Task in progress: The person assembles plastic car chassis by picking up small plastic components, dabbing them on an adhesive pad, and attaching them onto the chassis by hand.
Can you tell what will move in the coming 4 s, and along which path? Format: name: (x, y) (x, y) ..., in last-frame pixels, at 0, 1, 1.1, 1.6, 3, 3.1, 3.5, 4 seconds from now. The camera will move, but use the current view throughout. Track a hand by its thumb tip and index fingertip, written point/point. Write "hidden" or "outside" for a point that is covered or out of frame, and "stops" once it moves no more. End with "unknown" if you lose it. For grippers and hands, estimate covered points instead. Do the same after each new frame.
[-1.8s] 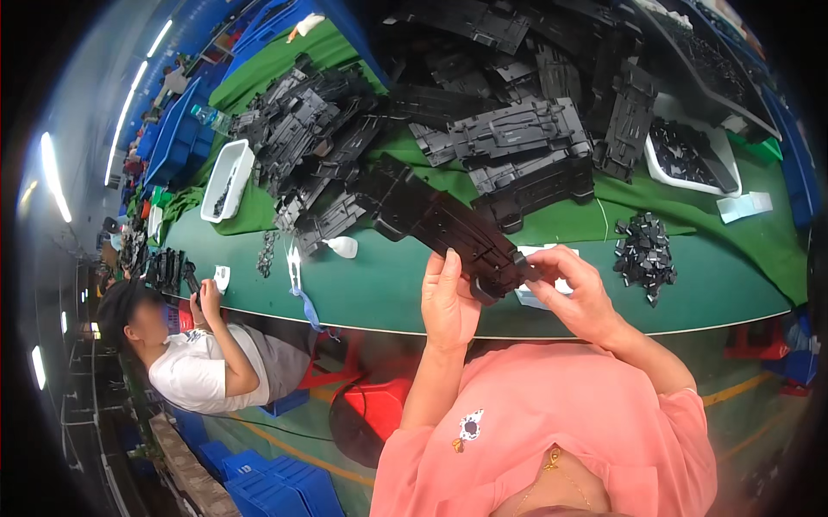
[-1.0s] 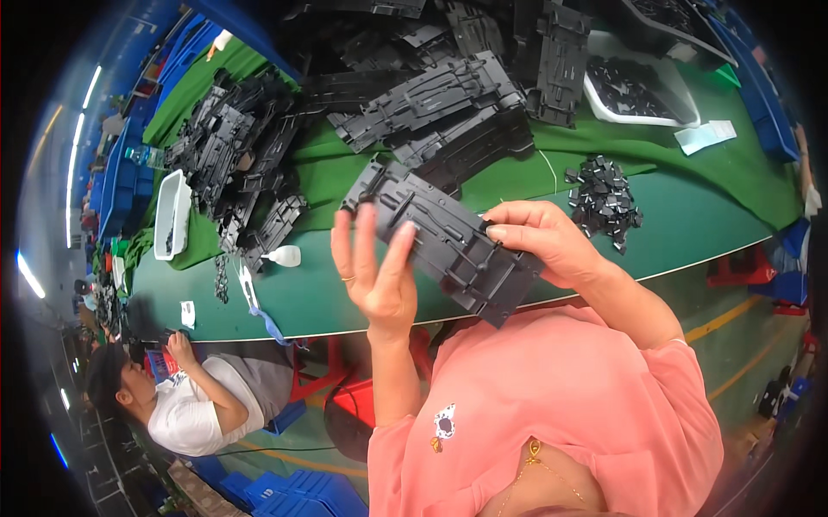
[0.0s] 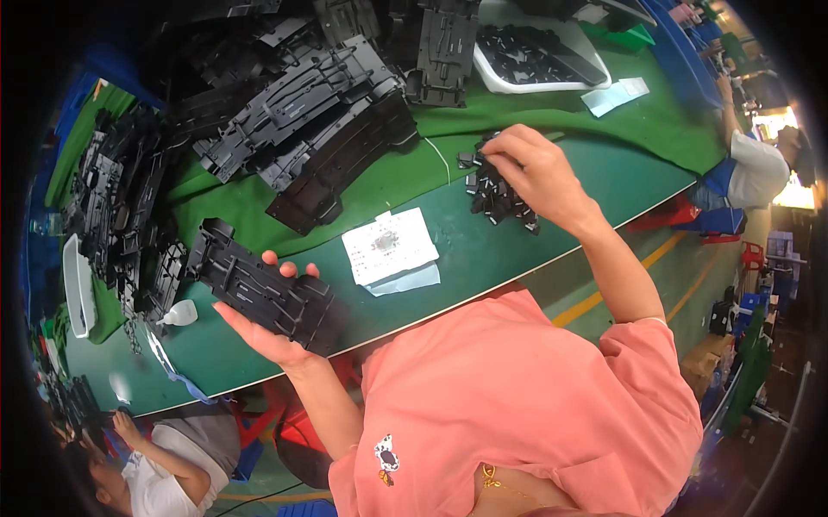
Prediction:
small black plastic component: hidden (473, 168) (457, 181) (418, 209) (396, 237) (396, 236) (397, 232) (404, 224)
right hand: (495, 160)/(493, 151) (478, 162)/(463, 157) (466, 178)/(454, 173) (427, 205)/(418, 201) (416, 234)/(407, 232) (419, 235)/(408, 232) (413, 233)/(410, 229) (412, 218)/(420, 222)

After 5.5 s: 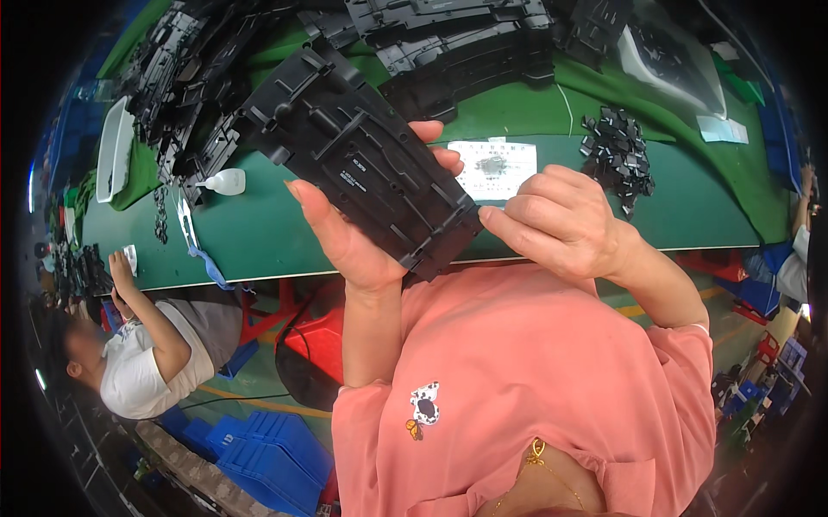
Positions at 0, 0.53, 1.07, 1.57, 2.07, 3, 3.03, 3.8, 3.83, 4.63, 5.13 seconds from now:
black plastic car chassis: (362, 158) (359, 156) (342, 247) (354, 249) (342, 183) (337, 160) (338, 160) (343, 159) (343, 159) stops
small black plastic component: hidden hidden hidden hidden hidden hidden hidden (597, 112) (597, 112) (549, 129) (498, 163)
left hand: (271, 196)/(393, 112) (269, 209)/(395, 114) (288, 350)/(392, 171) (296, 351)/(421, 184) (263, 234)/(327, 128) (274, 181)/(320, 116) (274, 181)/(320, 116) (277, 180)/(330, 115) (276, 180)/(330, 115) (277, 179)/(334, 114) (282, 172)/(339, 109)
right hand: (515, 229)/(503, 215) (509, 228)/(500, 217) (485, 225)/(483, 237) (482, 221)/(484, 239) (517, 208)/(511, 208) (612, 126)/(611, 120) (613, 127)/(611, 120) (606, 120)/(605, 112) (606, 120)/(605, 112) (558, 133)/(552, 126) (517, 171)/(509, 159)

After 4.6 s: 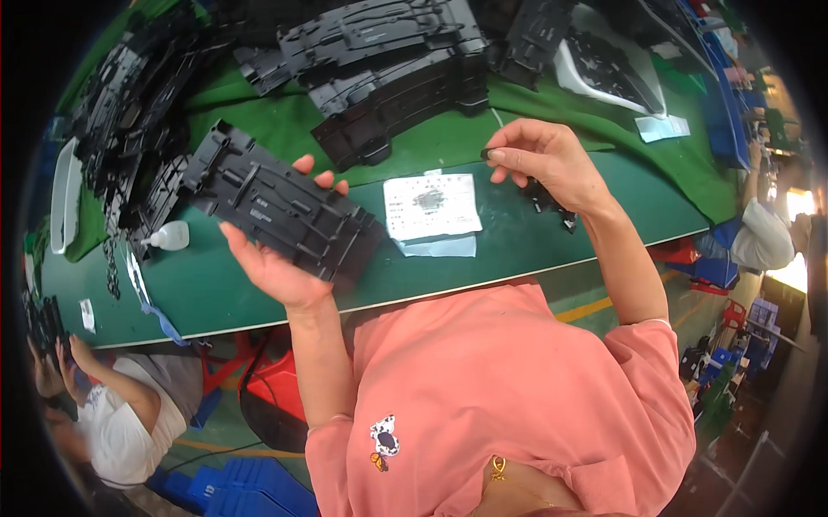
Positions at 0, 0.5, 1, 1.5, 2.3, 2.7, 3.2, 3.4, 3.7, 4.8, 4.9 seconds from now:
black plastic car chassis: (282, 204) (282, 200) (284, 200) (285, 201) (284, 202) (282, 206) (294, 198) (311, 188) (323, 178) (340, 179) (338, 181)
small black plastic component: (486, 155) (436, 195) (430, 196) (436, 193) (448, 189) (453, 191) (446, 203) (416, 260) (390, 280) (394, 286) (395, 288)
left hand: (219, 233)/(269, 160) (223, 225)/(274, 154) (220, 228)/(281, 154) (226, 224)/(278, 152) (223, 226)/(279, 156) (218, 230)/(272, 157) (229, 211)/(292, 142) (241, 194)/(318, 131) (249, 187)/(342, 128) (268, 181)/(367, 132) (269, 180)/(368, 134)
right hand: (495, 158)/(489, 152) (456, 201)/(447, 190) (450, 200)/(441, 193) (455, 198)/(447, 192) (457, 183)/(457, 183) (460, 181)/(470, 189) (459, 203)/(455, 200) (436, 264)/(427, 255) (419, 276)/(401, 274) (435, 288)/(410, 278) (435, 290)/(410, 280)

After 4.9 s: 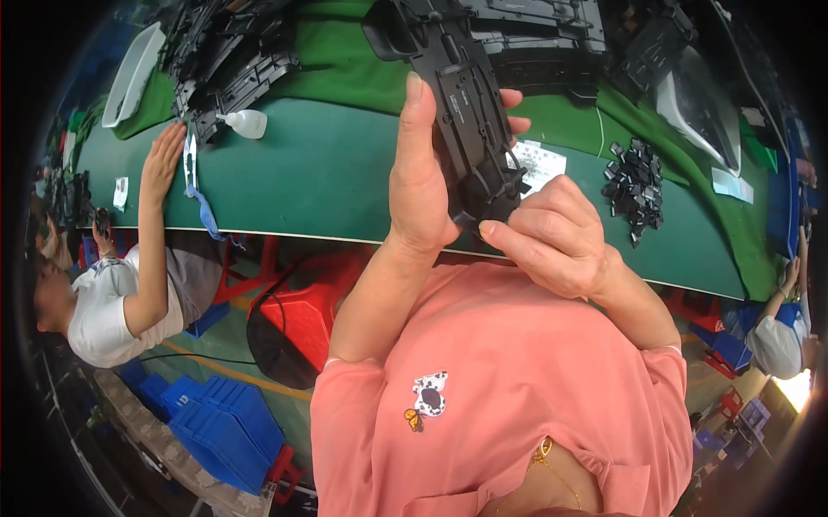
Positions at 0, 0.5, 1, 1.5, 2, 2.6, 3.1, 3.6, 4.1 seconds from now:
black plastic car chassis: (459, 110) (423, 96) (438, 89) (421, 86) (188, 7) hidden hidden hidden hidden
black plastic car chassis: hidden hidden hidden hidden outside outside outside (380, 1) (311, 131)
small black plastic component: (475, 231) (466, 214) (466, 214) hidden hidden hidden hidden hidden hidden
left hand: (395, 82)/(496, 81) (370, 92)/(460, 63) (423, 128)/(456, 75) (359, 109)/(441, 65) (136, 48)/(158, 20) outside outside (369, 3)/outside (296, 135)/(316, 52)
right hand: (510, 248)/(496, 226) (510, 218)/(511, 204) (483, 215)/(479, 231) (506, 219)/(497, 227) (585, 226)/(588, 228) (579, 230)/(585, 228) (578, 230)/(584, 232) (583, 233)/(587, 232) (644, 202)/(648, 196)

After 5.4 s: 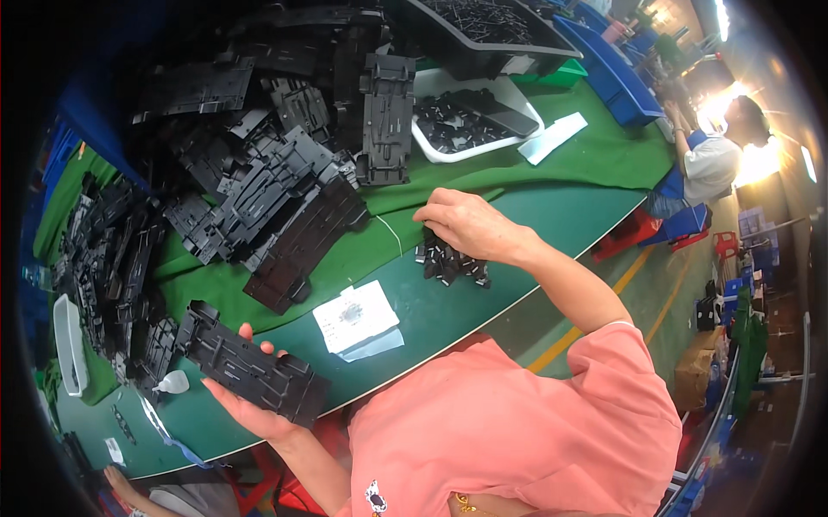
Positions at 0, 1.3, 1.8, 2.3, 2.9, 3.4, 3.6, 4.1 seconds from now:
black plastic car chassis: (252, 363) (258, 347) (258, 340) (256, 340) (257, 340) (255, 340) (258, 340) (253, 349)
small black plastic component: hidden (387, 275) (357, 306) (357, 308) (357, 305) (356, 310) (358, 303) (367, 297)
left hand: (209, 381)/(220, 331) (207, 366)/(225, 312) (206, 367)/(225, 311) (205, 366)/(224, 310) (204, 367)/(224, 311) (203, 368)/(222, 312) (206, 365)/(227, 311) (202, 371)/(220, 314)
right hand: (432, 226)/(428, 220) (394, 274)/(389, 269) (369, 303)/(361, 297) (370, 305)/(365, 299) (371, 301)/(364, 298) (378, 311)/(368, 308) (374, 299)/(368, 296) (373, 289)/(380, 292)

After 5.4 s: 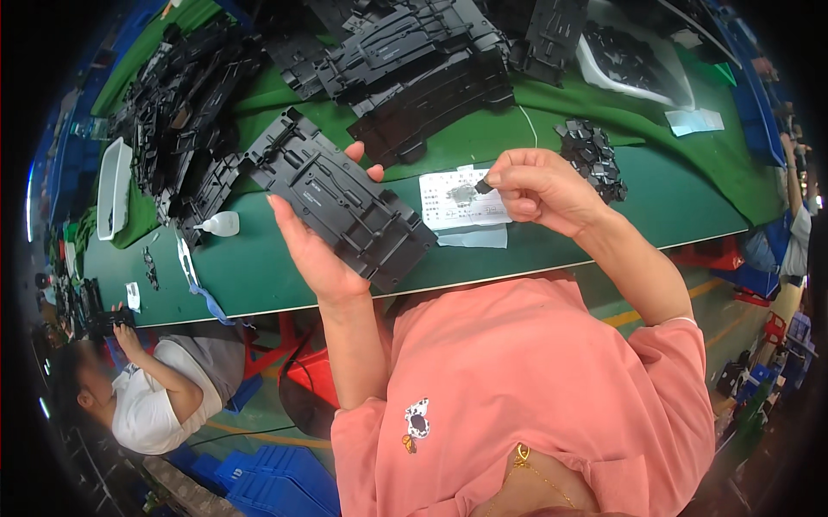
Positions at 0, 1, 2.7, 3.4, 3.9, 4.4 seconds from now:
black plastic car chassis: (339, 200) (344, 197) (319, 279) (327, 295) (314, 272) (312, 205)
small black plastic component: (484, 186) (449, 238) (436, 239) (436, 237) hidden hidden
left hand: (266, 203)/(323, 147) (264, 213)/(356, 142) (259, 369)/(358, 200) (278, 386)/(378, 218) (264, 353)/(331, 195) (262, 219)/(292, 162)
right hand: (492, 178)/(499, 184) (483, 245)/(474, 233) (458, 253)/(459, 260) (454, 246)/(461, 264) (450, 250)/(449, 261) (572, 134)/(570, 126)

